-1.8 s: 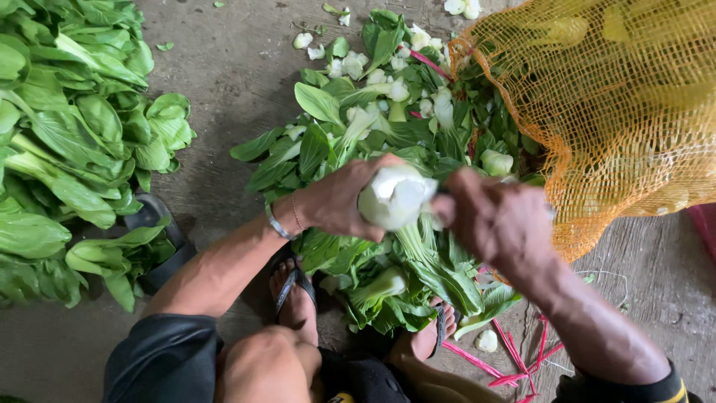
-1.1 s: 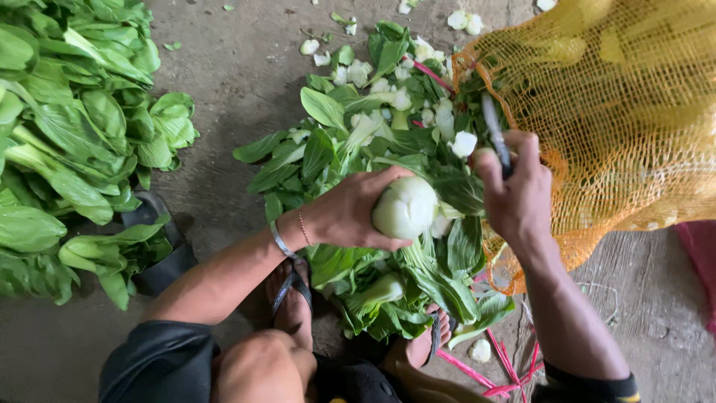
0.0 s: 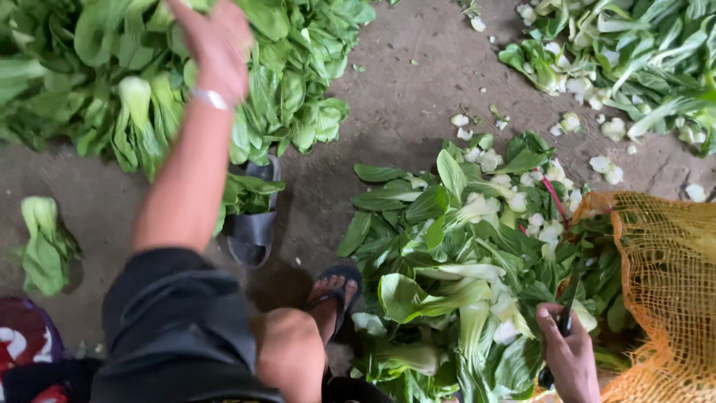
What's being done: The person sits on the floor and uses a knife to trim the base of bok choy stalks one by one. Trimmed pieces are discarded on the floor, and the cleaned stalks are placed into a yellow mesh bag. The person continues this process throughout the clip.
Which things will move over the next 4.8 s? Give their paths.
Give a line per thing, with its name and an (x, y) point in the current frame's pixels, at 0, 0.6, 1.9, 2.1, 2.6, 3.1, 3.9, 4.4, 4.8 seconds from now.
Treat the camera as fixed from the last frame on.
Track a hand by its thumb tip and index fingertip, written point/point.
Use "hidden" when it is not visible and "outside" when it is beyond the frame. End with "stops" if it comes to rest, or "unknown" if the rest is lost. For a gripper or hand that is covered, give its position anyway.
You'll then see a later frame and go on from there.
black-handled knife: (567, 311) (692, 316) (606, 336) (621, 336) (561, 317) (551, 322) (597, 346) (598, 347) (577, 344)
bok choy head: hidden hidden (559, 338) (550, 291) (549, 292) (534, 299) (529, 307) (546, 313) (530, 322)
yellow-orange mesh bag: (660, 297) outside outside stops
left hand: outside/(252, 8) (403, 162)/(403, 154) (533, 339)/(571, 304) (547, 318)/(548, 279) (539, 320)/(554, 274) (523, 330)/(540, 283) (519, 341)/(536, 296) (534, 334)/(563, 287) (520, 333)/(553, 307)
right hand: (542, 311)/(539, 312) (681, 341)/(699, 336) (595, 335)/(570, 315) (598, 342)/(602, 330) (566, 326)/(572, 323) (554, 332)/(567, 336) (571, 346)/(569, 338) (543, 331)/(562, 313) (535, 351)/(541, 329)

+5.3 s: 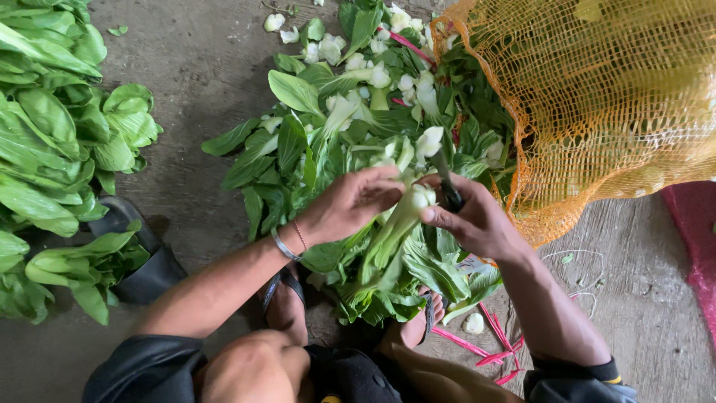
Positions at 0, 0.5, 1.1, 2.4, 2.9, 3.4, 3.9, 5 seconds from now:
black-handled knife: (445, 182) (443, 187) (418, 210) hidden hidden (480, 167) (470, 23) (432, 283)
bok choy head: (401, 199) (377, 178) (408, 197) (279, 168) hidden hidden hidden hidden
yellow-orange mesh bag: (599, 101) (599, 101) (599, 101) (599, 101) (599, 101) (599, 101) outside (677, 82)
left hand: (395, 195)/(397, 165) (381, 200)/(391, 175) (408, 223)/(411, 183) (302, 183)/(297, 167) outside (322, 148)/(298, 118) (333, 120)/(315, 89) (320, 149)/(392, 186)
right hand: (419, 213)/(416, 184) (438, 200)/(433, 174) (414, 220)/(432, 203) (414, 174)/(415, 177) (407, 199)/(413, 198) (473, 166)/(476, 160) (498, 30)/outside (428, 271)/(421, 258)

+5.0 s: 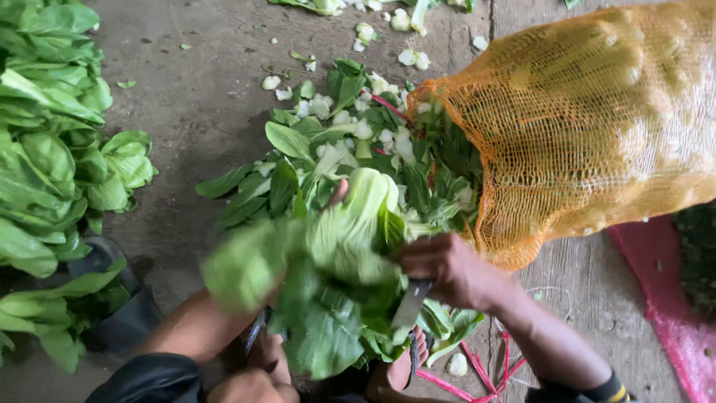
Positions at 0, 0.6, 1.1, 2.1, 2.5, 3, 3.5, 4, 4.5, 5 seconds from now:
black-handled knife: (413, 299) (424, 207) (389, 221) (411, 226) (443, 197) (463, 199) (502, 165) (479, 173) (432, 189) (434, 213)
bok choy head: (352, 229) (368, 195) (374, 194) (374, 218) (384, 241) (384, 228) (367, 162) (334, 180) (383, 214) (390, 213)
left hand: (315, 184)/(376, 215) (383, 226)/(369, 166) (396, 236)/(357, 160) (384, 259)/(370, 190) (384, 295)/(381, 204) (369, 268)/(376, 197) (346, 171)/(353, 137) (283, 121)/(337, 120) (383, 258)/(387, 193) (387, 263)/(392, 189)
right hand: (409, 289)/(402, 277) (426, 222)/(436, 206) (406, 228)/(421, 212) (414, 232)/(427, 221) (454, 210)/(460, 208) (425, 215)/(435, 167) (451, 198)/(456, 166) (442, 182)/(468, 144) (398, 245)/(404, 190) (398, 242)/(411, 193)

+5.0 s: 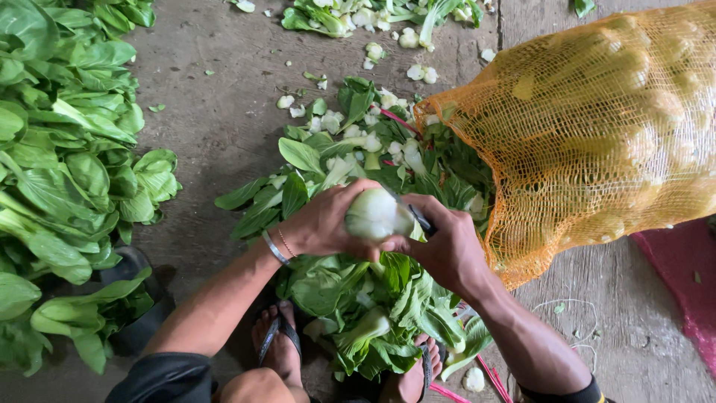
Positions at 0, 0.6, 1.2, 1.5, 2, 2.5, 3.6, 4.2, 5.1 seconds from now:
black-handled knife: (420, 218) (418, 200) (377, 224) (380, 228) (376, 235) (413, 195) (412, 245) (486, 168) hidden
bok choy head: (376, 219) (322, 177) (354, 210) (355, 216) (352, 223) (362, 242) hidden hidden hidden
yellow-orange mesh bag: (582, 134) (582, 134) (582, 134) (582, 134) (582, 134) (582, 134) (582, 134) (618, 125) (626, 100)
left hand: (372, 269)/(380, 195) (321, 189)/(322, 130) (349, 255)/(376, 178) (348, 259)/(383, 190) (341, 271)/(375, 216) (342, 281)/(378, 231) (147, 195)/(145, 189) (240, 176)/(233, 176) (256, 214)/(254, 200)
right hand: (383, 247)/(397, 199) (404, 225)/(428, 197) (394, 231)/(402, 204) (392, 234)/(408, 212) (389, 238)/(414, 220) (429, 205)/(438, 201) (421, 248)/(422, 271) (477, 177)/(483, 169) (555, 142)/(585, 117)

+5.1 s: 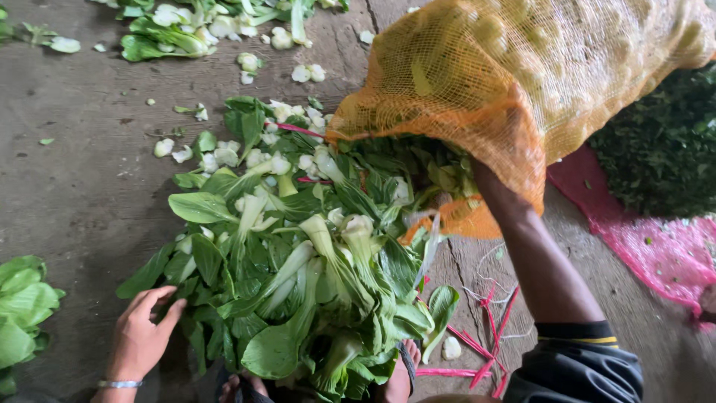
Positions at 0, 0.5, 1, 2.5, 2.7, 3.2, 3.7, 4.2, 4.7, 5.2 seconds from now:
black-handled knife: hidden hidden (403, 254) (327, 290) (328, 293) (339, 295) (347, 271) (375, 231) (404, 223) (402, 218)
bok choy head: hidden hidden (388, 230) (309, 261) (307, 265) (311, 278) (314, 276) (327, 303) (336, 280) (317, 281)
yellow-orange mesh bag: (520, 84) (514, 109) (443, 168) stops
left hand: (183, 301)/(173, 285) (205, 302)/(196, 285) (267, 306)/(257, 279) (333, 295)/(294, 241) (332, 299)/(292, 247) (339, 312)/(293, 256) (335, 306)/(313, 256) (348, 352)/(326, 276) (319, 279)/(310, 252) (317, 280)/(322, 251)
right hand: (467, 131)/(485, 100) (493, 152)/(503, 124) (415, 260)/(420, 211) (350, 299)/(364, 269) (348, 304)/(362, 269) (354, 310)/(369, 270) (354, 285)/(367, 258) (391, 248)/(393, 233) (384, 275)/(364, 239) (379, 251)/(378, 255)

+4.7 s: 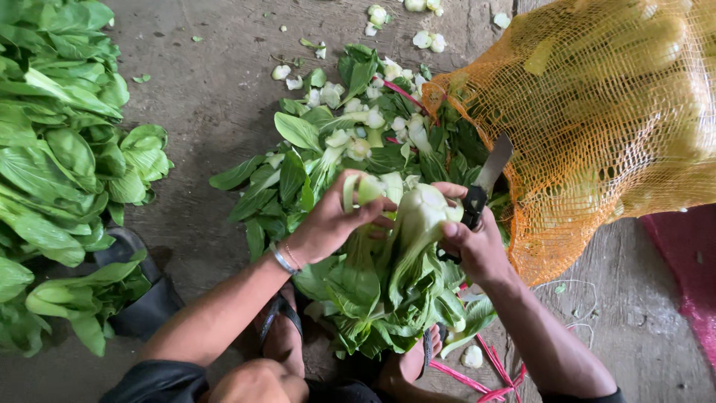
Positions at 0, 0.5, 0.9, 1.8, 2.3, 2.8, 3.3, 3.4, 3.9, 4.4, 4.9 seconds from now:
black-handled knife: (482, 186) (478, 186) (461, 205) (489, 178) (471, 202) (473, 158) (472, 142) (478, 149) (492, 191) (533, 157) (561, 200)
bok choy head: (392, 218) (373, 214) (318, 198) outside hidden hidden hidden hidden hidden hidden hidden
yellow-orange mesh bag: (587, 118) (587, 118) (587, 118) (587, 118) (587, 118) (630, 128) (593, 116) (586, 117) (606, 138) (622, 123) (626, 135)
left hand: (378, 208)/(374, 188) (376, 209)/(386, 191) (293, 150)/(345, 142) outside (297, 177)/(277, 126) (309, 173)/(289, 130) (306, 170)/(288, 130) (304, 171)/(285, 130) (339, 182)/(321, 144) (334, 184)/(318, 148) (338, 197)/(325, 160)
right hand: (443, 226)/(432, 192) (442, 209)/(438, 216) (430, 222)/(443, 187) (463, 204)/(463, 186) (464, 209)/(471, 206) (487, 176)/(493, 146) (478, 156)/(489, 148) (474, 159)/(489, 154) (486, 210)/(493, 187) (537, 187)/(558, 167) (530, 216)/(564, 218)

